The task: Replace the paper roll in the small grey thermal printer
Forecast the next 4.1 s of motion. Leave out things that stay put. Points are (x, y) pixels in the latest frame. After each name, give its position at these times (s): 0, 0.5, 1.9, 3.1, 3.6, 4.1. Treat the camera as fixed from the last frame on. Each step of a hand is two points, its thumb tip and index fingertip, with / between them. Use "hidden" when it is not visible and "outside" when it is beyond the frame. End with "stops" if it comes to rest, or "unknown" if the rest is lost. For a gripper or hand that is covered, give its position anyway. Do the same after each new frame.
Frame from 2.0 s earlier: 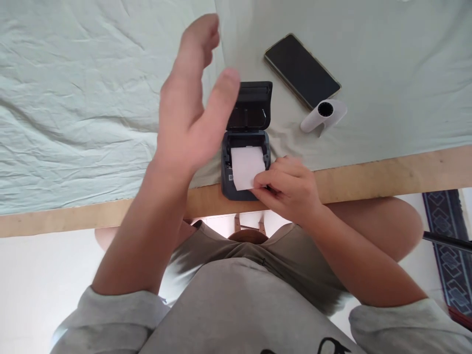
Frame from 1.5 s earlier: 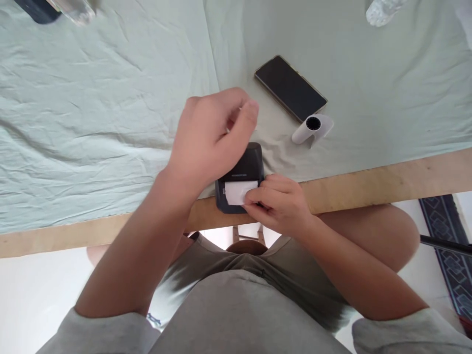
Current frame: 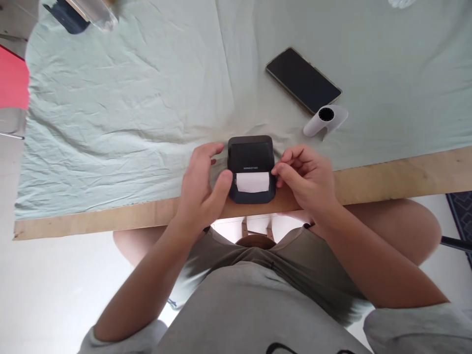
white paper roll with narrow core: (253, 181) (253, 181) (253, 181) (378, 157) (377, 120) (378, 124)
left hand: (228, 169)/(229, 149) (263, 208)/(233, 156) (245, 191)/(232, 159) (233, 192)/(232, 159) (237, 190)/(233, 156) (238, 188)/(231, 155)
right hand: (271, 166)/(281, 167) (278, 164)/(273, 145) (272, 131)/(283, 129) (353, 160)/(371, 152) (359, 139)/(385, 103) (309, 128)/(314, 108)

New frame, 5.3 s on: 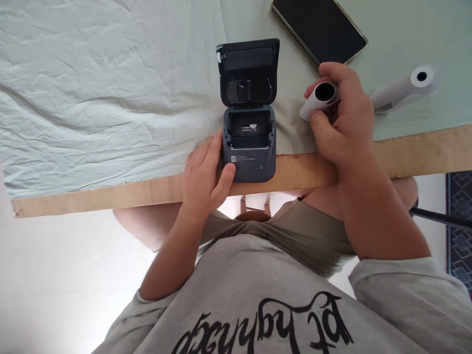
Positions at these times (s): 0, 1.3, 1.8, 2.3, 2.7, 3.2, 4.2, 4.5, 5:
white paper roll with wide black core: (319, 100) (249, 139) (248, 144) (251, 160) stops
left hand: (234, 164)/(227, 129) (224, 162)/(228, 131) (219, 36)/(237, 50) unknown
right hand: (310, 115)/(304, 75) (254, 154)/(251, 157) (257, 179)/(246, 168) (259, 174)/(250, 173) (261, 170)/(255, 176) (262, 169)/(255, 176) (281, 144)/(261, 106) stops

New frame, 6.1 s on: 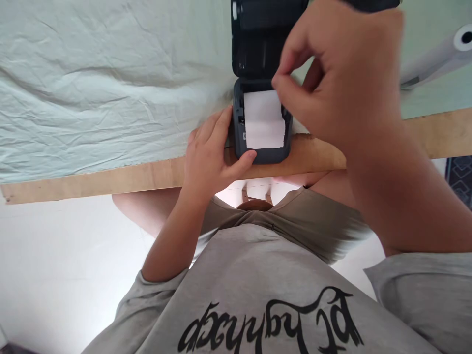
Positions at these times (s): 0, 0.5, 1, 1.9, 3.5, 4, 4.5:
white paper roll with narrow core: (438, 58) (438, 58) (438, 58) (438, 58) (435, 54) (397, 74) (375, 86)
white paper roll with wide black core: (263, 112) (262, 114) (281, 107) (330, 90) (346, 45) stops
left hand: (258, 155)/(241, 106) (255, 156)/(242, 106) (251, 155)/(242, 106) (250, 149)/(242, 106) (249, 147)/(238, 108) stops
right hand: (282, 81)/(272, 72) (273, 117)/(262, 102) unknown

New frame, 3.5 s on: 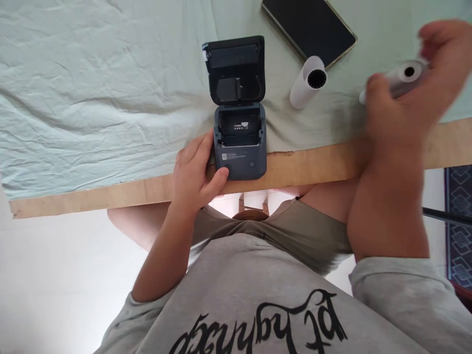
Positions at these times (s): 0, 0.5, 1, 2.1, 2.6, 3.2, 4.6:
white paper roll with narrow core: (395, 82) (364, 99) (342, 111) (243, 120) (232, 133) (233, 144) (239, 156)
left hand: (228, 168)/(221, 132) (227, 166)/(221, 133) (229, 167)/(223, 131) (231, 168)/(221, 131) (232, 169)/(223, 132) (231, 146)/(225, 113) (237, 157)/(215, 95)
right hand: (363, 93)/(395, 44) (350, 106)/(376, 54) (317, 132)/(339, 80) (254, 132)/(245, 117) (250, 129)/(243, 137) (246, 166)/(238, 165) (271, 124)/(267, 82)

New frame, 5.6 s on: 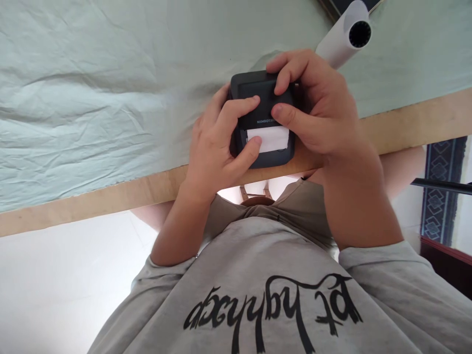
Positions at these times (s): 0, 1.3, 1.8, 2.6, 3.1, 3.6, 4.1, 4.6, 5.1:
white paper roll with narrow core: (267, 139) (267, 139) (267, 139) (267, 139) (268, 114) (427, 53) (437, 50) (423, 56) (408, 63)
white paper roll with wide black core: (344, 38) (344, 38) (344, 38) (344, 38) (344, 38) (344, 38) (344, 38) (344, 38) (323, 70)
left hand: (257, 140)/(263, 104) (265, 174)/(243, 108) (263, 171)/(238, 112) (260, 160)/(244, 102) (262, 163)/(245, 106) (264, 163)/(240, 111) (262, 162)/(243, 111) (262, 161)/(243, 112) (264, 163)/(239, 112)
right hand: (272, 117)/(274, 102) (292, 96)/(281, 70) (289, 101)/(283, 74) (306, 48)/(299, 26) (279, 112)/(254, 93) (429, 71)/(403, 45) (387, 75)/(440, 48) (351, 83)/(398, 15) (321, 92)/(323, 53)

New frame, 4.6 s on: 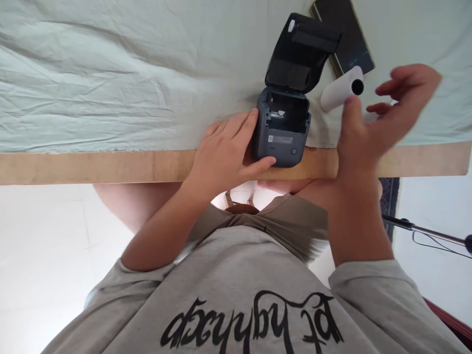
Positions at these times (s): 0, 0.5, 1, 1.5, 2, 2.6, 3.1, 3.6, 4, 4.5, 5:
white paper roll with wide black core: (342, 90) (330, 102) (329, 104) (331, 108) (339, 99) (284, 109) (288, 121) (284, 129) (286, 142) stops
left hand: (275, 159)/(266, 116) (277, 161)/(261, 116) (276, 160)/(259, 116) (275, 161)/(255, 114) (274, 160)/(254, 114) (274, 159)/(256, 114) (282, 127)/(267, 94) (281, 138)/(268, 94) (280, 133)/(268, 89) (274, 110)/(264, 103) (269, 120)/(267, 107)
right hand: (348, 116)/(384, 81) (325, 119)/(333, 92) (316, 119)/(325, 91) (316, 115)/(326, 92) (324, 110)/(355, 80) (290, 115)/(288, 116) (293, 151)/(283, 145) (354, 84)/(385, 15) (312, 113)/(318, 79) (298, 120)/(301, 74) (311, 115)/(299, 90)

